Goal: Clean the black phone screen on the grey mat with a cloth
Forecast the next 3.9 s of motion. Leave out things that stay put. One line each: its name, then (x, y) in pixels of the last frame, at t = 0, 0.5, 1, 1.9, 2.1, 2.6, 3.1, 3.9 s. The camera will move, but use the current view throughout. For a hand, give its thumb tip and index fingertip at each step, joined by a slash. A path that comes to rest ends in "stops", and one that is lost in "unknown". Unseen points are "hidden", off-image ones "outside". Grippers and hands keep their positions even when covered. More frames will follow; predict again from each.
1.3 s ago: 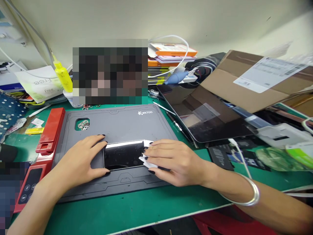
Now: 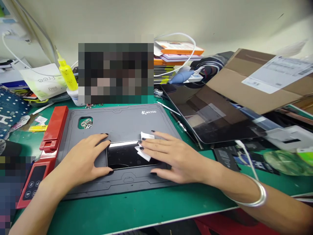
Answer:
white cleaning cloth: (145, 147) (138, 153) (138, 147) (125, 158) (122, 161) (116, 157) (115, 159) (116, 157)
right hand: (150, 172)/(140, 157) (150, 188)/(134, 159) (146, 186)/(132, 156) (140, 200)/(121, 165) (137, 205)/(118, 167) (128, 200)/(112, 165) (129, 200)/(115, 166) (131, 202)/(118, 163)

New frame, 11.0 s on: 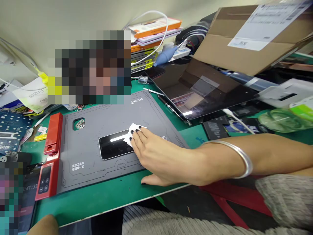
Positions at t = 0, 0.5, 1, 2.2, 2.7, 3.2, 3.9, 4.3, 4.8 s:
white cleaning cloth: (133, 134) (134, 133) (134, 133) (105, 151) (106, 150) (109, 150) (115, 145) (112, 151) (110, 148)
right hand: (141, 181)/(138, 149) (140, 180)/(133, 144) (139, 179)/(131, 140) (126, 192)/(106, 156) (126, 191)/(107, 156) (128, 190)/(110, 155) (129, 183)/(116, 152) (130, 187)/(113, 157) (128, 183)/(111, 156)

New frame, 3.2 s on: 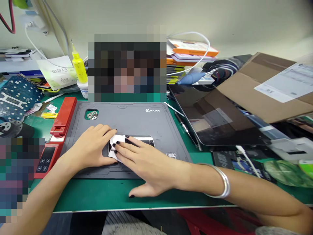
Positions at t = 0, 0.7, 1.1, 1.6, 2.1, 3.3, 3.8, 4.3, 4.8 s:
white cleaning cloth: (117, 147) (123, 144) (120, 149) (118, 146) (120, 145) (115, 150) (116, 146) (123, 141) (133, 141)
black smartphone: (132, 148) (131, 146) (130, 146) (134, 148) (116, 145) (133, 144) (130, 142) (127, 143) (126, 144)
left hand: (113, 157)/(116, 134) (115, 155)/(117, 136) (112, 153)/(116, 136) (117, 159)/(119, 139) (98, 152)/(99, 137) (112, 154)/(112, 139) (112, 153)/(115, 132) (106, 152)/(111, 131) (107, 153)/(109, 133)
right hand: (128, 192)/(117, 152) (131, 186)/(123, 151) (131, 190)/(119, 155) (130, 185)/(117, 153) (131, 183)/(120, 153) (130, 189)/(115, 158) (127, 180)/(114, 150) (127, 172)/(121, 147) (129, 174)/(130, 146)

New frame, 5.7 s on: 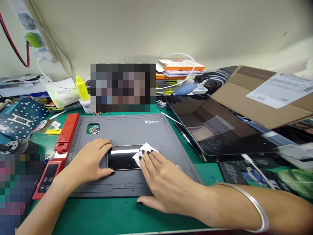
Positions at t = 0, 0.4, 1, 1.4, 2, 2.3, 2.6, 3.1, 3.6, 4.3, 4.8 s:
white cleaning cloth: (143, 155) (144, 154) (145, 153) (144, 151) (144, 150) (144, 151) (143, 152) (134, 157) (127, 162) (126, 157) (126, 159)
right hand: (136, 193)/(139, 156) (135, 193)/(140, 157) (136, 193)/(140, 156) (135, 193)/(139, 155) (136, 192)/(140, 156) (135, 196)/(140, 156) (135, 200)/(139, 157) (136, 203)/(131, 161) (138, 207)/(130, 176) (134, 198)/(124, 165) (134, 205)/(124, 165)

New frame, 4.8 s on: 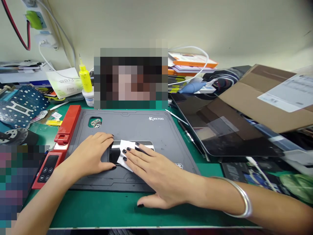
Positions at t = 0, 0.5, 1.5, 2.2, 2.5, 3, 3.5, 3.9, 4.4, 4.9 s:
white cleaning cloth: (127, 154) (127, 153) (115, 148) (111, 151) (110, 150) (113, 148) (114, 149) (113, 151) (113, 150) (115, 151)
right hand: (134, 199)/(125, 159) (133, 196)/(125, 158) (126, 195)/(113, 158) (121, 192)/(109, 158) (119, 188)/(109, 157) (119, 185)/(109, 155) (121, 187)/(111, 156) (122, 189)/(110, 158) (120, 185)/(110, 158) (123, 186)/(113, 158)

